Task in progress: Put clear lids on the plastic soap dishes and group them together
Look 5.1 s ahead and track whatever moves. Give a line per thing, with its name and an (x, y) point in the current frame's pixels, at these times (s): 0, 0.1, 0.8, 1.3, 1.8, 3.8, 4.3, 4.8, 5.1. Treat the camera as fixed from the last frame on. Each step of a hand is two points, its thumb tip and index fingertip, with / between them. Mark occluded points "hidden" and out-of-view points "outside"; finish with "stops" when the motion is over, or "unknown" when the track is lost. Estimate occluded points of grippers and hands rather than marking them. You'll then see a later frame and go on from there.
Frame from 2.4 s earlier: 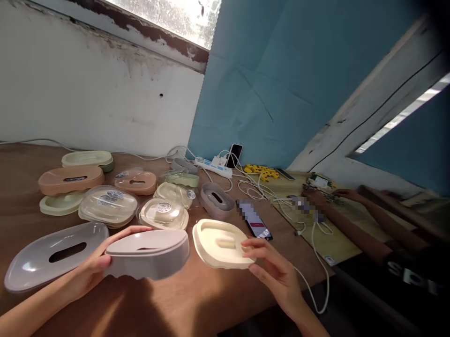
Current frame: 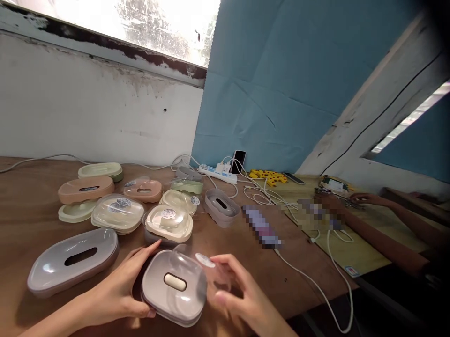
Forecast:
grey soap dish shell: (174, 286) (173, 289) (175, 292) (175, 302) (176, 311) (259, 290) stops
clear lid with sticker: (199, 269) (182, 276) (176, 286) (175, 298) (176, 309) (263, 289) stops
grey soap dish shell: (74, 260) (74, 260) (74, 260) (74, 260) (74, 260) (142, 274) (149, 284) (157, 297) (163, 305)
cream soap dish tray: (169, 225) (169, 225) (169, 225) (169, 225) (169, 225) (170, 224) (160, 306) (170, 310) (166, 307)
clear lid with sticker: (169, 218) (169, 218) (169, 218) (169, 218) (169, 218) (170, 216) (160, 292) (170, 276) (202, 252)
left hand: (145, 307)/(159, 241) (144, 308)/(158, 240) (150, 317)/(165, 249) outside/(169, 260) outside/(168, 269) (125, 309)/(148, 252) unknown
right hand: (217, 294)/(212, 264) (198, 324)/(195, 274) (190, 331)/(182, 288) outside/(190, 296) outside/(191, 294) (178, 235)/(186, 224) (182, 323)/(187, 296) (190, 310)/(201, 286) (212, 279)/(218, 267)

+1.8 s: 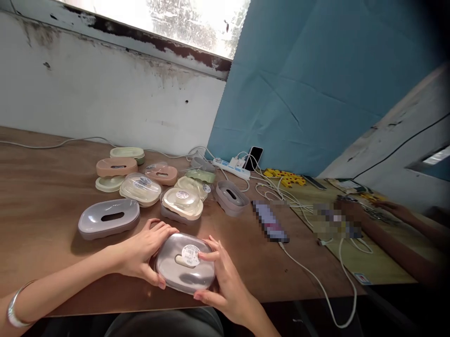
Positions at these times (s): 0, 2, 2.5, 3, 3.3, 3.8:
grey soap dish shell: (186, 265) (257, 255) stops
clear lid with sticker: (186, 260) (261, 251) stops
grey soap dish shell: (109, 218) (158, 241) (164, 250) (170, 260) (174, 266) (173, 266)
cream soap dish tray: (182, 204) (184, 202) (172, 260) (181, 263) (177, 262) (172, 260)
clear lid with sticker: (182, 198) (184, 195) (173, 251) (182, 239) (210, 226) (179, 249)
left hand: (167, 288)/(179, 237) (144, 260)/(164, 221) unknown
right hand: (195, 296)/(198, 260) (190, 212)/(198, 205) (188, 278)/(195, 258) (197, 267)/(206, 253) (217, 248)/(223, 242) (194, 275)/(205, 258)

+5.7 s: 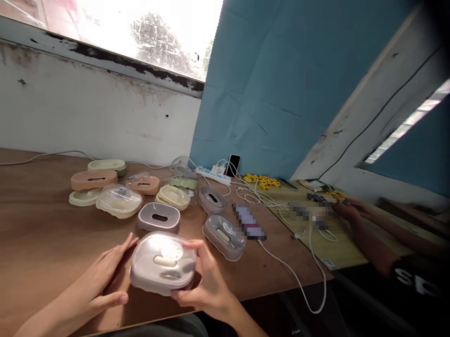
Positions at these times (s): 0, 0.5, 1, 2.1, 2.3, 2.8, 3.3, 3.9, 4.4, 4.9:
grey soap dish shell: (163, 266) (231, 226) stops
clear lid with sticker: (165, 257) (232, 221) stops
grey soap dish shell: (159, 219) (159, 219) (159, 219) (119, 238) (111, 236) (131, 264) (144, 268) (141, 267) (141, 271) (139, 272)
cream soap dish tray: (173, 197) (173, 197) (173, 197) (161, 211) (154, 240) (145, 293) (146, 267) (141, 264) (142, 267) hidden
clear lid with sticker: (186, 193) (186, 193) (186, 193) (186, 193) (186, 193) (186, 193) (186, 198) (182, 209) (162, 214) (137, 264)
left hand: (128, 288)/(130, 237) (135, 284)/(143, 250) (133, 285)/(144, 250) (108, 262)/(115, 254) (107, 261)/(114, 249) (132, 285)/(144, 275) (146, 289)/(151, 282) (124, 279)/(121, 235) (124, 283)/(126, 240) (125, 284)/(120, 234)
right hand: (175, 297)/(185, 247) (235, 240)/(245, 219) (177, 242)/(174, 221) (172, 224)/(166, 218) (160, 264)/(151, 263) (169, 286)/(161, 277) (184, 206)/(185, 194) (188, 202)/(187, 200) (166, 223)/(167, 209) (156, 291)/(144, 271)

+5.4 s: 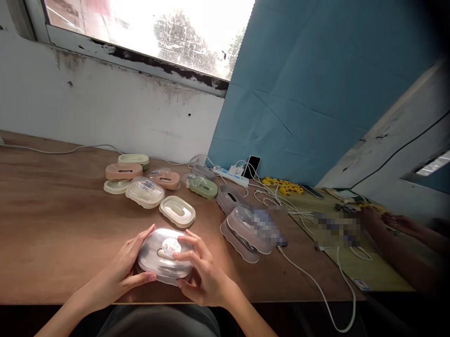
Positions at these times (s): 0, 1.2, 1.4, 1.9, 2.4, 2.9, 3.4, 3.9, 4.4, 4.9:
grey soap dish shell: (166, 257) (194, 243) (212, 235) (214, 234) (216, 239) stops
clear lid with sticker: (167, 251) (195, 239) (214, 231) stops
grey soap dish shell: (230, 198) (230, 198) (230, 198) (230, 198) (237, 197) (202, 196) (181, 244) (203, 243) (212, 249) (195, 240)
cream soap dish tray: (177, 212) (177, 212) (177, 212) (177, 212) (177, 212) (177, 212) (177, 212) (177, 212) (184, 207) (170, 261)
left hand: (151, 265)/(153, 228) (151, 231)/(163, 213) (153, 214)/(165, 204) (153, 191)/(160, 179) (237, 202)/(238, 198) (198, 208)/(195, 211) (174, 255)/(181, 247) (198, 258)/(205, 258) (177, 222)/(184, 218) (150, 274)/(163, 258)
right hand: (182, 282)/(174, 259) (194, 260)/(198, 244) (211, 247)/(212, 233) (209, 258)/(203, 248) (203, 269)/(196, 260) (202, 267)/(201, 255) (185, 280)/(187, 266) (199, 272)/(202, 257) (206, 270)/(206, 263) (202, 273)/(194, 257)

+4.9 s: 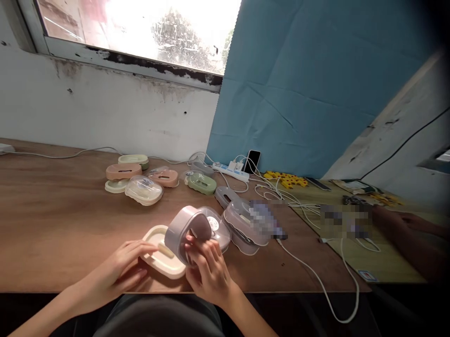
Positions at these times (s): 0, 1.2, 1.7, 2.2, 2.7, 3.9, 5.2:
grey soap dish shell: (188, 232) (171, 259) (171, 258) (171, 260) (167, 259) (170, 260) (173, 258)
clear lid with sticker: (143, 189) (143, 189) (143, 189) (143, 189) (145, 189) (170, 253) (172, 252)
left hand: (145, 265)/(158, 250) (150, 276)/(157, 233) (154, 273)/(161, 235) (146, 211)/(150, 194) (149, 187)/(145, 179) (151, 267)/(162, 247) (167, 271)/(179, 238)
right hand: (194, 263)/(185, 248) (181, 292)/(166, 272) (178, 290)/(168, 254) (183, 293)/(167, 254) (178, 303)/(184, 230) (176, 306)/(194, 223) (177, 288)/(179, 236)

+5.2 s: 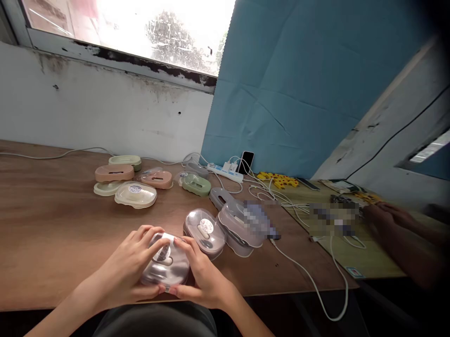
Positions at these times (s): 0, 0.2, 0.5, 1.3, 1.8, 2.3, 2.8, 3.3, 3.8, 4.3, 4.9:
grey soap dish shell: (205, 234) (205, 234) (205, 234) (205, 234) (205, 234) (205, 234) (207, 249) (205, 252) (203, 258) (200, 264) (198, 265)
grey soap dish shell: (165, 265) (169, 271) (171, 270) (168, 272) (211, 232) (208, 227) (209, 228) (208, 229) (206, 233) (202, 238) (200, 238)
clear lid with sticker: (165, 258) (167, 266) (169, 265) (167, 266) (211, 228) (209, 220) (209, 220) (208, 222) (206, 226) (202, 230) (201, 231)
left hand: (158, 278)/(172, 243) (158, 288)/(181, 245) (158, 291)/(186, 237) (153, 288)/(180, 246) (201, 236)/(233, 217) (185, 239)/(198, 194) (188, 239)/(207, 199) (188, 243)/(207, 209) (191, 250)/(201, 211) (184, 264)/(195, 215) (181, 266)/(190, 209)
right hand: (170, 297)/(172, 241) (169, 302)/(170, 243) (167, 303)/(175, 238) (267, 230)/(278, 218) (251, 230)/(265, 213) (236, 241)/(253, 220) stops

